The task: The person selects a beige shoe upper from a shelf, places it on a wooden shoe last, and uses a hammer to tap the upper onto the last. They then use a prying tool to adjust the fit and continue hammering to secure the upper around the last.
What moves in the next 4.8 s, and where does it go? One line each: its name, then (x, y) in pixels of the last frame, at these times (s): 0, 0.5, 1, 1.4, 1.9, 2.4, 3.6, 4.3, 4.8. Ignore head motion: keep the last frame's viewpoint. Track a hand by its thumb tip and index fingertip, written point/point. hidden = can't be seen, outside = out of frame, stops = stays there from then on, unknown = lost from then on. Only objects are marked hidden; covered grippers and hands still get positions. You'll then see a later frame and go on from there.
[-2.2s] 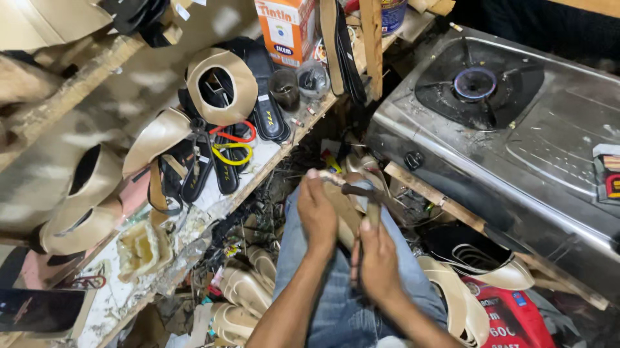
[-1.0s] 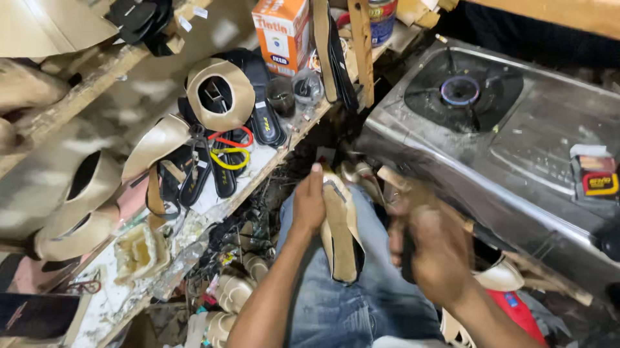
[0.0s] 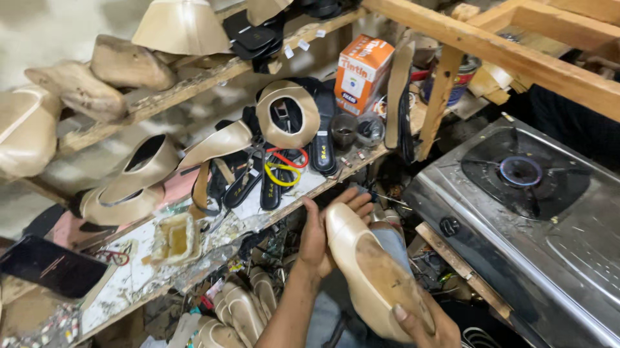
beige shoe upper on wooden last: (376, 276) (379, 258) (458, 245) (537, 171) (366, 246) (373, 250) (387, 273) (416, 308) (359, 260)
left hand: (307, 201)/(353, 193) (339, 229)/(360, 205) (369, 249)/(372, 237) (375, 260)/(379, 250) (377, 233)/(370, 212) (362, 248)/(358, 215) (394, 289)/(376, 240) (409, 312)/(412, 273) (339, 239)/(336, 215)
right hand: (398, 308)/(404, 283) (423, 270)/(432, 245) (485, 266)/(444, 253) (515, 205)/(574, 161) (400, 257)/(398, 240) (384, 257)/(388, 248) (381, 283)/(373, 232) (424, 328)/(443, 286) (383, 277)/(382, 245)

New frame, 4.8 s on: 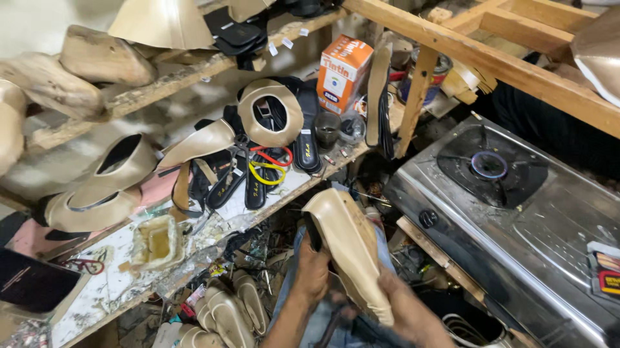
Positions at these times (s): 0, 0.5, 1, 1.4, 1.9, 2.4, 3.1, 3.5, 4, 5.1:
beige shoe upper on wooden last: (349, 251) (349, 240) (501, 141) (500, 144) (446, 181) (326, 233) (307, 237) (311, 241) (295, 230) (314, 222)
dark metal pincers: (237, 159) (237, 159) (237, 159) (237, 159) (237, 159) (237, 159) (237, 159) (237, 159) (244, 145) (319, 233)
left hand: (330, 231)/(325, 209) (318, 217)/(316, 198) (336, 220)/(341, 211) (332, 208)/(338, 202) (380, 219)/(375, 199) (323, 246)/(317, 218) (296, 235)/(298, 222) (299, 248)/(296, 228) (303, 232)/(296, 224) (312, 233)/(300, 210)
right hand: (373, 266)/(370, 236) (361, 271)/(375, 230) (478, 158)/(531, 129) (485, 167)/(525, 137) (454, 200)/(463, 186) (336, 238)/(328, 209) (322, 258)/(312, 243) (314, 265)/(309, 250) (228, 134)/(237, 128) (331, 242)/(333, 235)

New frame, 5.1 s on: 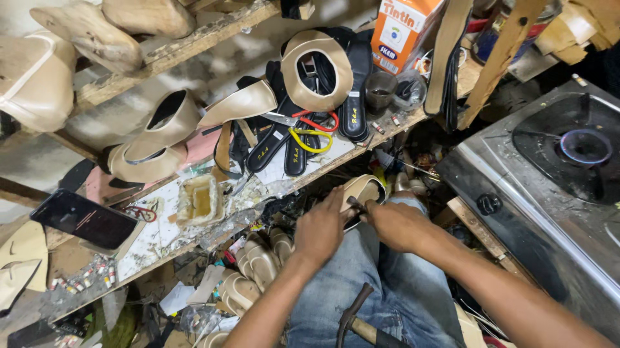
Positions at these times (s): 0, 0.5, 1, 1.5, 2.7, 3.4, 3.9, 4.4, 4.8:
beige shoe upper on wooden last: (354, 200) (345, 209) (352, 223) (345, 221) (332, 214) (360, 233) (337, 232) (363, 213) (362, 214)
dark metal pincers: (357, 206) (361, 221) (356, 238) (344, 232) (357, 196) (359, 236) (356, 159) (363, 234) (362, 226)
left hand: (350, 212)/(339, 185) (353, 195)/(341, 191) (342, 209)/(345, 203) (339, 217)/(337, 198) (327, 204)/(298, 179) (333, 243)/(337, 226) (319, 255)/(318, 222) (341, 234)/(339, 206) (345, 220)/(342, 198)
right hand: (370, 222)/(373, 215) (390, 241)/(383, 230) (383, 257)/(377, 246) (366, 253)/(364, 242) (353, 215)/(361, 197) (384, 264)/(380, 248) (366, 186)/(363, 156) (380, 257)/(379, 246) (381, 242)/(369, 224)

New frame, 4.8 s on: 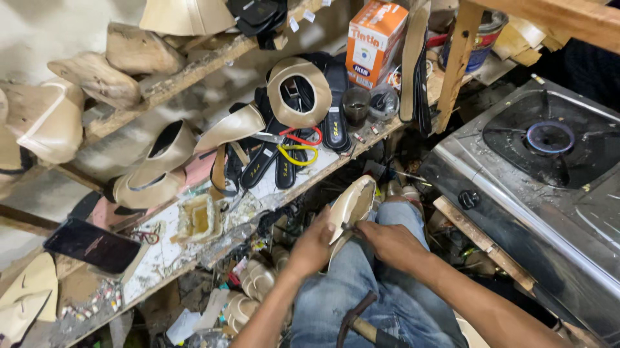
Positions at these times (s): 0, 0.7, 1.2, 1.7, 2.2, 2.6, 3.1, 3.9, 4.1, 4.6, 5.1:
beige shoe upper on wooden last: (349, 215) (347, 205) (352, 210) (353, 205) (362, 215) (400, 247) (389, 224) (381, 223) (375, 218) stops
cobbler's hammer: (368, 330) (368, 330) (368, 330) (368, 330) (368, 330) (372, 318) (580, 290) (407, 259) (409, 239) (392, 226) (399, 245)
dark metal pincers: (353, 229) (352, 217) (364, 216) (365, 210) (402, 300) (393, 294) stops
left hand: (333, 221)/(329, 202) (329, 233)/(334, 199) (337, 226)/(336, 194) (353, 206)/(344, 181) (365, 209)/(360, 190) (389, 251)/(386, 223) (370, 241)/(367, 209) (369, 244)/(365, 208) (350, 233)/(350, 182) (353, 239)/(342, 203) (350, 231)/(341, 208)
right hand: (366, 237)/(354, 222) (366, 228)/(362, 214) (362, 222)/(364, 219) (356, 214)/(362, 219) (398, 298)/(411, 273) (382, 337)/(382, 317) (520, 236)/(487, 221) (398, 270)/(408, 261) (400, 249)/(409, 253) (392, 237)/(395, 244) (396, 263)/(405, 266)

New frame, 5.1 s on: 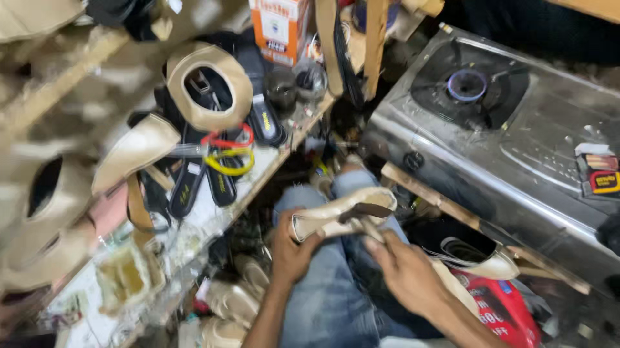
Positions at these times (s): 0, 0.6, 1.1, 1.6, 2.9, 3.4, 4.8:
beige shoe upper on wooden last: (341, 216) (345, 218) (341, 218) (342, 217) (332, 221) (433, 169) (341, 195)
cobbler's hammer: (370, 228) (416, 214) (369, 223) (379, 213) (336, 282) stops
left hand: (321, 232)/(304, 209) (326, 232)/(306, 211) (324, 233)/(305, 211) (326, 233)/(305, 209) (271, 213)/(297, 196) (329, 205)/(335, 187) (297, 190)/(302, 181)
right hand: (376, 252)/(384, 249) (407, 218)/(402, 229) (372, 241)/(375, 230) (389, 230)/(389, 224) (374, 219)/(370, 187) (442, 172)/(418, 170) (321, 209)/(316, 175)

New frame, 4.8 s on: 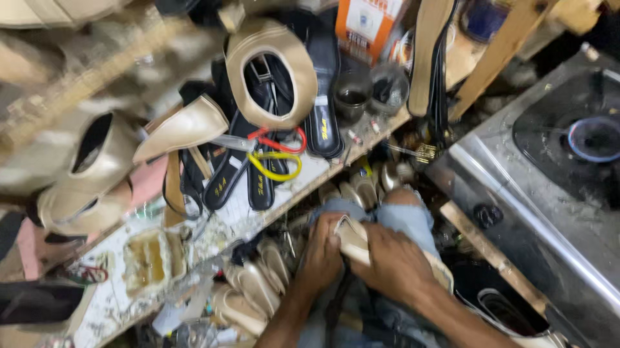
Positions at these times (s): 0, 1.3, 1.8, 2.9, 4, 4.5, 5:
beige shoe upper on wooden last: (383, 251) (374, 273) (380, 278) (378, 274) (349, 340) (351, 346) (352, 333)
left hand: (333, 235)/(342, 217) (329, 258)/(331, 233) (331, 269)/(331, 239) (332, 259)/(335, 234) (343, 258)/(356, 271) (346, 271)/(361, 278) (342, 258)/(355, 266)
right hand: (355, 262)/(359, 217) (346, 289)/(345, 232) (350, 293)/(347, 237) (346, 290)/(346, 248) (370, 305)/(366, 287) (376, 326)/(367, 297) (376, 313)/(374, 292)

